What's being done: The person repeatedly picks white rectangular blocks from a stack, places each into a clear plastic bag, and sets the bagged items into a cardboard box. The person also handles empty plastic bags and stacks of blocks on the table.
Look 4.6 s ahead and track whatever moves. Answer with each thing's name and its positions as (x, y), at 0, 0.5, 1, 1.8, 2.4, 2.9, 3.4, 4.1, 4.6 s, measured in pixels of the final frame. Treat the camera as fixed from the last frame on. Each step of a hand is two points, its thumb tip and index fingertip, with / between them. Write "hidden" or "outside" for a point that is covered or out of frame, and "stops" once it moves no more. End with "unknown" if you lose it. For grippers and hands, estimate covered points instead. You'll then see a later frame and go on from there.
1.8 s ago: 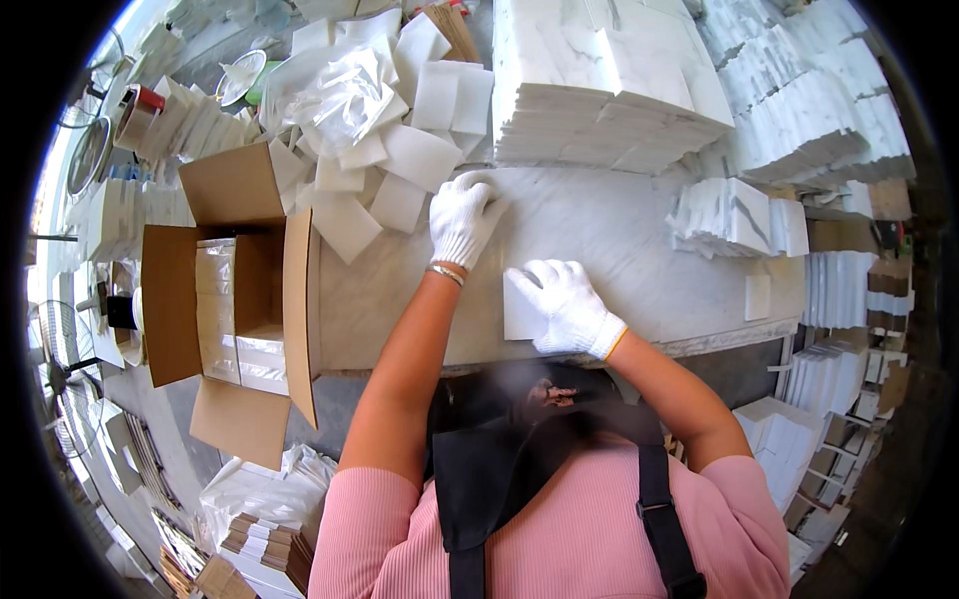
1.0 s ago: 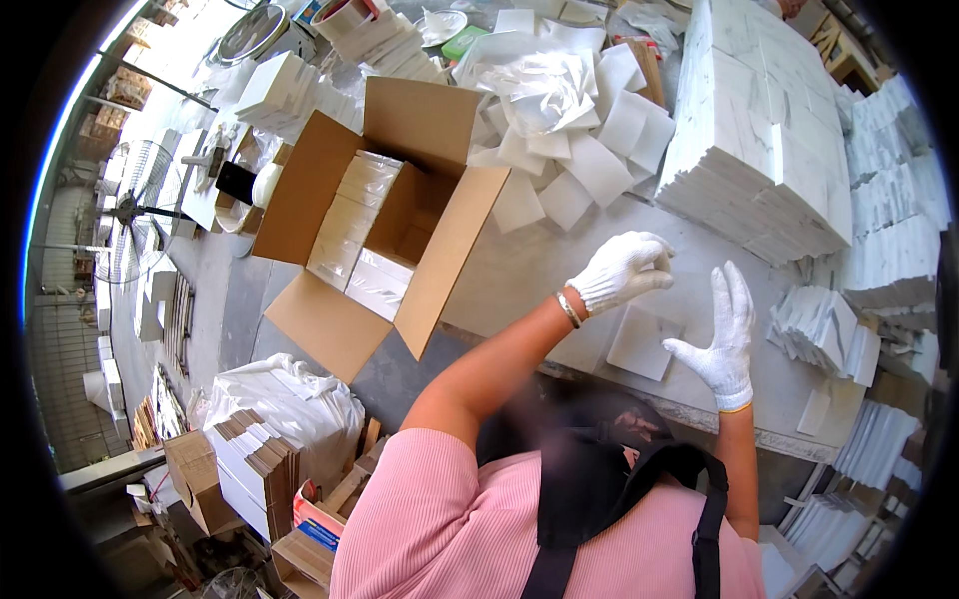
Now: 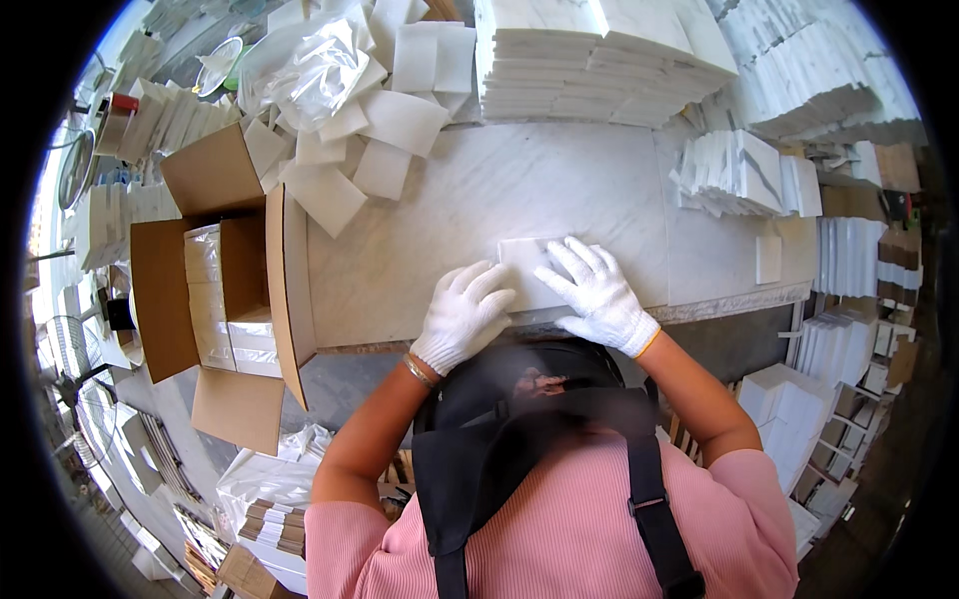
white marble tile: (704, 36) (704, 36) (704, 36) (704, 36) (704, 36) (704, 36) (704, 36) (637, 23) (553, 252)
clear plastic film strip: (535, 288) (533, 282) (533, 275) (540, 257) (525, 267) (534, 268) (534, 270) (538, 271) (513, 275)
left hand: (504, 322)/(510, 296) (505, 309)/(510, 286) (506, 305)/(509, 288) (538, 279)/(545, 264) (505, 298)/(509, 274) (512, 298)/(513, 277) (511, 303)/(510, 283) (513, 300)/(511, 283) (503, 304)/(506, 284)
right hand: (563, 319)/(540, 268) (567, 303)/(552, 259) (565, 313)/(546, 278) (514, 307)/(499, 288) (553, 294)/(535, 285) (589, 271)/(582, 251) (603, 269)/(597, 255) (656, 62)/outside (565, 284)/(523, 212)

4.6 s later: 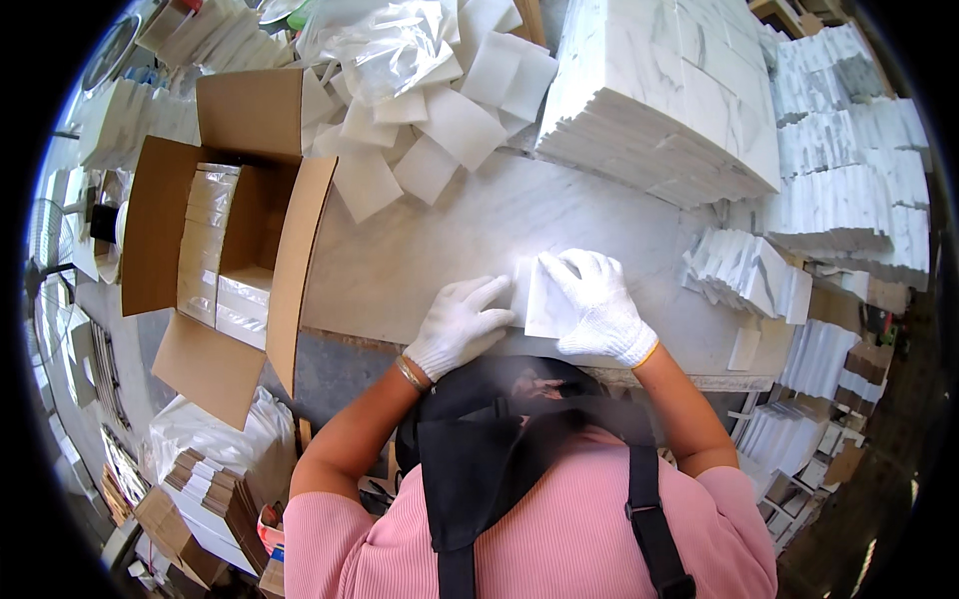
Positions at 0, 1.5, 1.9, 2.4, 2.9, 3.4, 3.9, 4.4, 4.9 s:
clear plastic film strip: (517, 308) (523, 336) (511, 366) (518, 357) (512, 372) (512, 373) (508, 369) (509, 375) (516, 418)
left hand: (499, 333)/(509, 316) (502, 373)/(486, 363) (476, 426)/(466, 427) (487, 427)/(489, 391) (484, 416)/(481, 412) (466, 430)/(465, 427) (454, 418)/(460, 412) (479, 430)/(471, 416) (456, 468)/(460, 478)
right hand: (563, 330)/(548, 254) (537, 381)/(541, 352) (510, 442)/(511, 436) (505, 423)/(498, 396) (513, 449)/(509, 447) (510, 454)/(507, 450) (512, 453)/(507, 452) (510, 456)/(507, 452) (534, 484)/(535, 486)

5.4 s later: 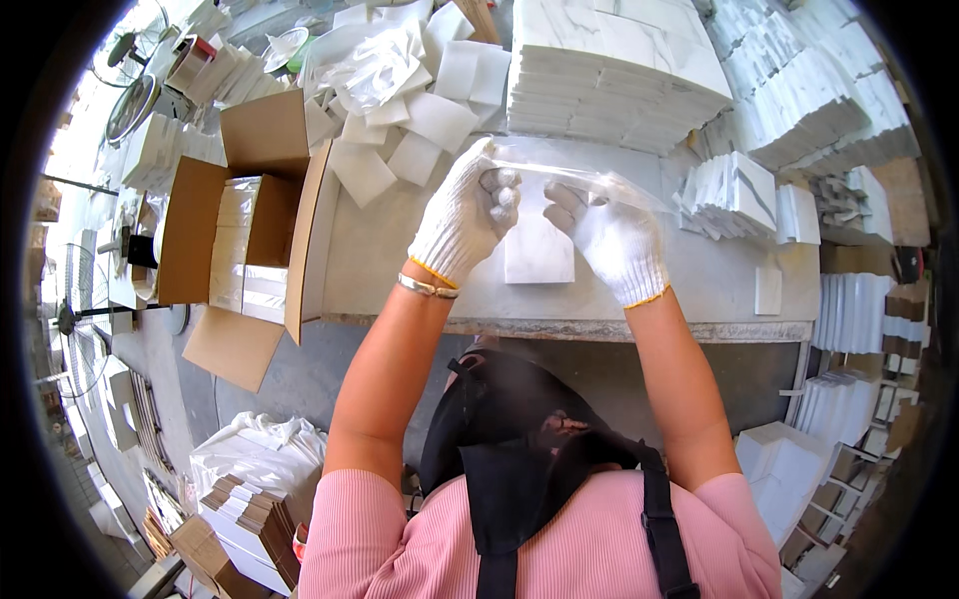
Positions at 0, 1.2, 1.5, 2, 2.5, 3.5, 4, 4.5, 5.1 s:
white marble tile with grey stripe: (799, 213) (799, 213) (799, 213) (785, 191) (549, 256) (543, 249) stops
clear plastic film strip: (554, 177) (517, 212) (527, 209) (539, 200) (542, 203) (539, 201) (534, 189) (533, 249) (558, 217)
left hand: (482, 148)/(496, 157) (489, 172)/(502, 182) (500, 167)/(509, 180) (513, 165)/(522, 173) (515, 163)/(526, 171) (510, 168)/(524, 175) (505, 146)/(517, 156) (501, 251)/(504, 260) (496, 172)/(516, 189)
right hand: (612, 181)/(600, 191) (692, 177)/(714, 152) (716, 206)/(764, 176) (792, 192)/(795, 172) (567, 247)/(547, 220) (542, 288)/(519, 218) (543, 217)/(548, 142) (598, 276)/(605, 266) (606, 232)/(609, 219)

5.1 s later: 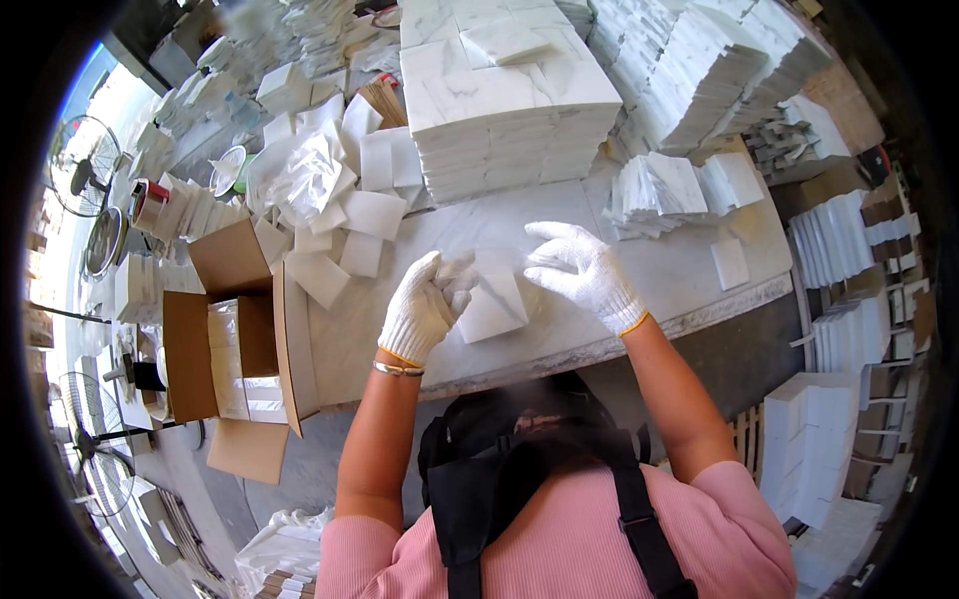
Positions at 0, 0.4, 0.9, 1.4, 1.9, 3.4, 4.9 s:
white marble tile: (731, 180) (731, 180) (729, 188) (764, 183) (497, 303) (481, 309) (481, 309)
clear plastic film strip: (491, 276) (485, 236) (465, 277) (474, 261) (486, 250) (504, 281) (505, 335)
left hand: (427, 251)/(450, 260) (408, 244)/(424, 244) (407, 234)/(419, 239) (418, 236)/(427, 245) (437, 229)/(447, 230) (458, 317)/(464, 328) (485, 367)/(486, 374)
right hand: (536, 276)/(536, 262) (528, 255)/(528, 225) (721, 196)/(749, 170) (752, 197)/(774, 163) (521, 331)/(482, 281) (579, 239)/(548, 239) (538, 368)/(547, 377)

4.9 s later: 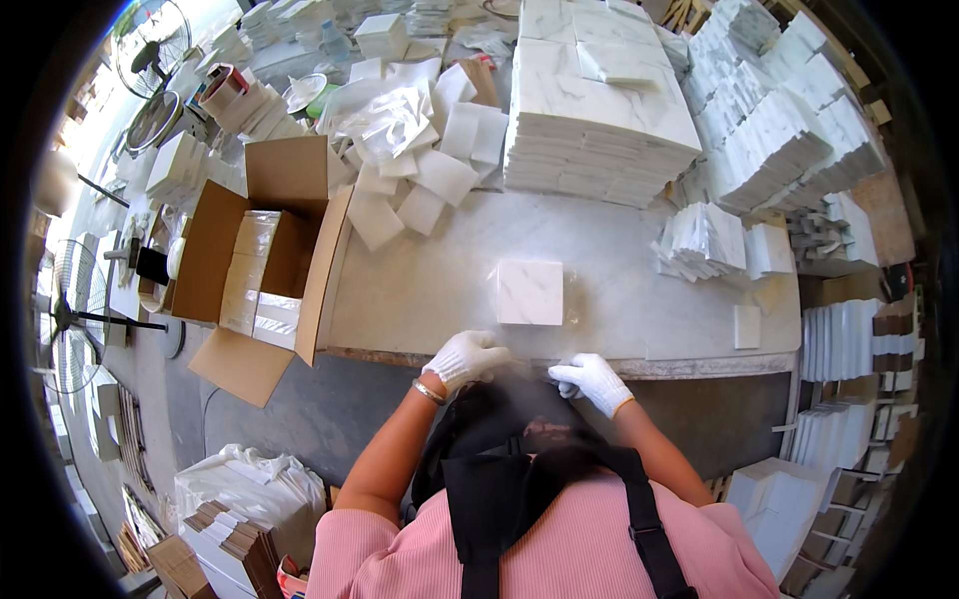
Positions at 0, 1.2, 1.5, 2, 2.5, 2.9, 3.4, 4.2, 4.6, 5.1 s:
white marble tile: (616, 61) (640, 80) (634, 64) (538, 286) (529, 295) (529, 292) (533, 294) (536, 294) (542, 300) (535, 303)
clear plastic film strip: (530, 329) (526, 328) (525, 320) (514, 316) (506, 312) (507, 302) (516, 316) (528, 288) (527, 286) (536, 292)
left hand: (505, 353)/(502, 361) (518, 363)/(515, 362) (516, 359)/(510, 361) (510, 357)/(503, 366) (510, 357)/(504, 367) (509, 354)/(503, 363) (505, 363)/(503, 370) (509, 309)/(528, 305) (558, 354)/(564, 339) (536, 291)/(528, 259)
right hand: (553, 369)/(556, 381) (627, 72)/(638, 53) (621, 67)/(633, 23) (554, 322)/(515, 245) (545, 325)/(510, 263) (522, 334)/(514, 255) (538, 341)/(568, 302) (586, 302)/(558, 297) (585, 281)/(565, 274) (549, 295)/(567, 249)

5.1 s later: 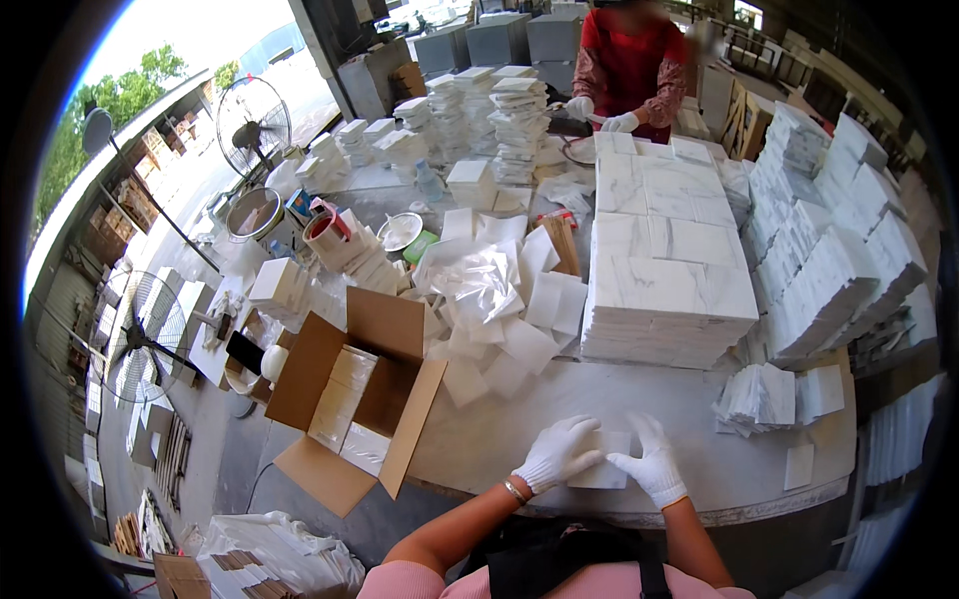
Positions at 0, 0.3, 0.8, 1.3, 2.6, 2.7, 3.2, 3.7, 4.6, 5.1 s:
white marble tile: (599, 458) (591, 467) (586, 498) (577, 513) (582, 473) (582, 473) (588, 468) stops
clear plastic film strip: (599, 454) (595, 455) (594, 487) (589, 504) (584, 450) stops
left hand: (599, 453)/(596, 423) (593, 448)/(580, 417) (602, 481)/(599, 458) (597, 498)/(600, 472) (586, 473)/(562, 408) (586, 458)/(571, 414) (578, 471)/(564, 414) stops
right hand: (611, 457)/(632, 415) (602, 457)/(604, 427) (605, 494)/(620, 467) (600, 511)/(627, 489) (587, 479)/(609, 413) (576, 476)/(615, 407) (605, 478)/(618, 407) (611, 495)/(613, 457) (607, 483)/(611, 445) (604, 484)/(609, 444)

